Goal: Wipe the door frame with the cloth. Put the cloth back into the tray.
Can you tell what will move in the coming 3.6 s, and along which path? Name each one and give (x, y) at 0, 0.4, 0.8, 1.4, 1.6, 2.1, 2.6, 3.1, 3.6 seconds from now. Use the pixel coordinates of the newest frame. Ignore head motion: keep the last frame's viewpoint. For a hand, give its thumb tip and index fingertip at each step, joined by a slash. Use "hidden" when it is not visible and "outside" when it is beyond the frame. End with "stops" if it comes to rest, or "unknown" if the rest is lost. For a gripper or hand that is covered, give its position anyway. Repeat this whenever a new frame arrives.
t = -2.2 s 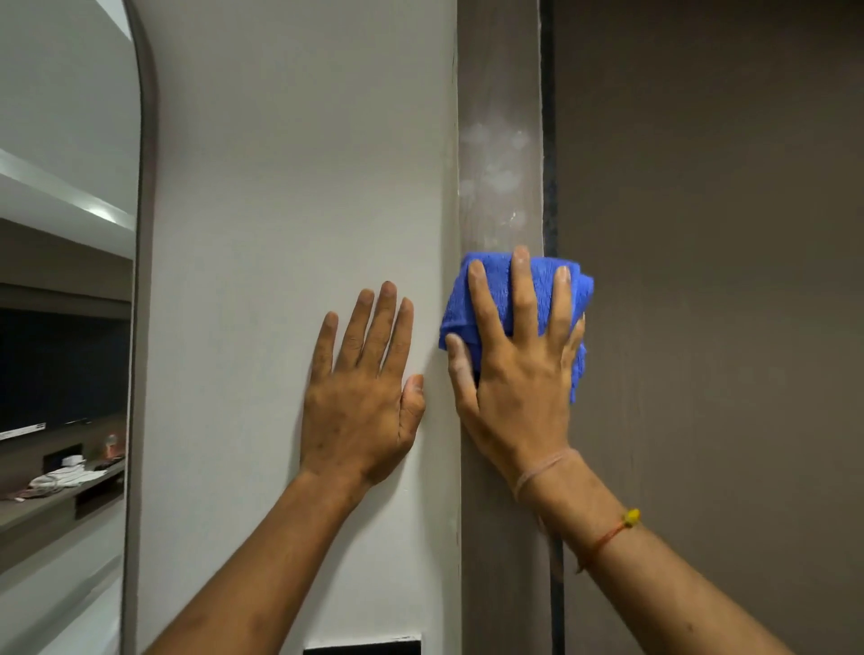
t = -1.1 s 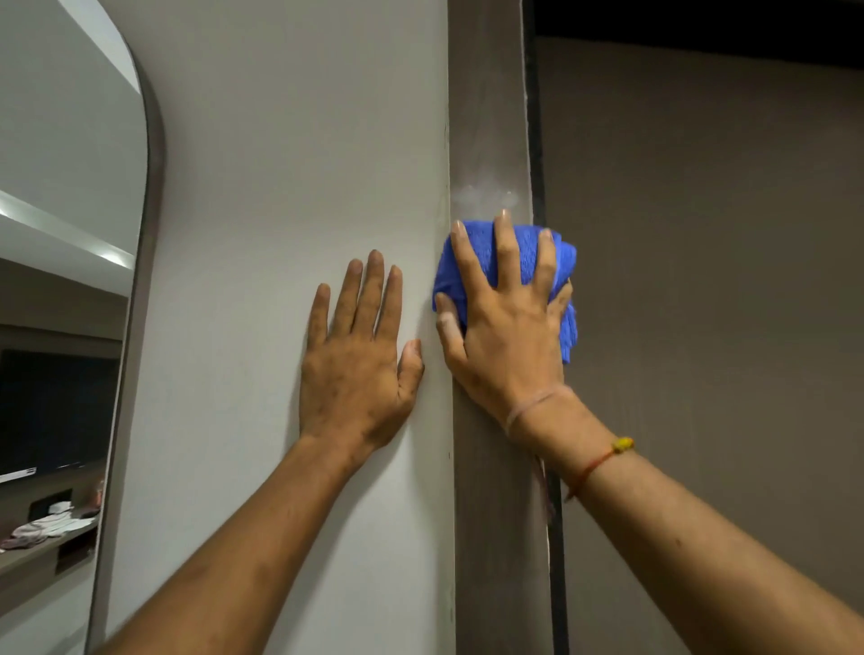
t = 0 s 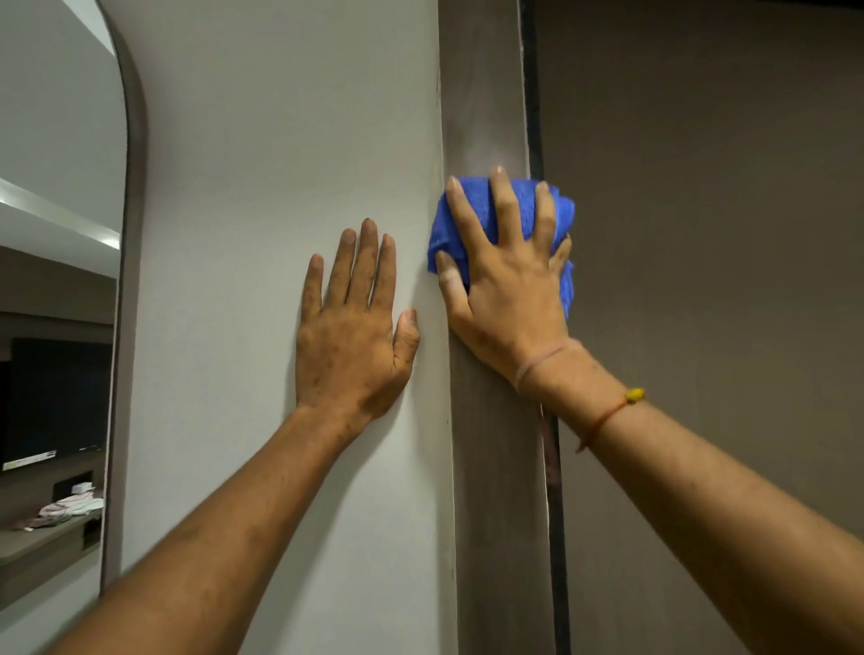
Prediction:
blue cloth: (502, 238) (504, 263) (504, 276) (502, 287) (512, 426) outside hidden hidden hidden
left hand: (408, 307)/(383, 232) (396, 267)/(365, 194) (398, 272)/(369, 201) (395, 319)/(368, 250) (390, 363)/(374, 291) (855, 651)/(802, 617) unknown
right hand: (438, 253)/(457, 179) (438, 283)/(458, 210) (437, 295)/(459, 220) (426, 319)/(458, 232) (443, 461)/(462, 375) outside/(758, 556) unknown

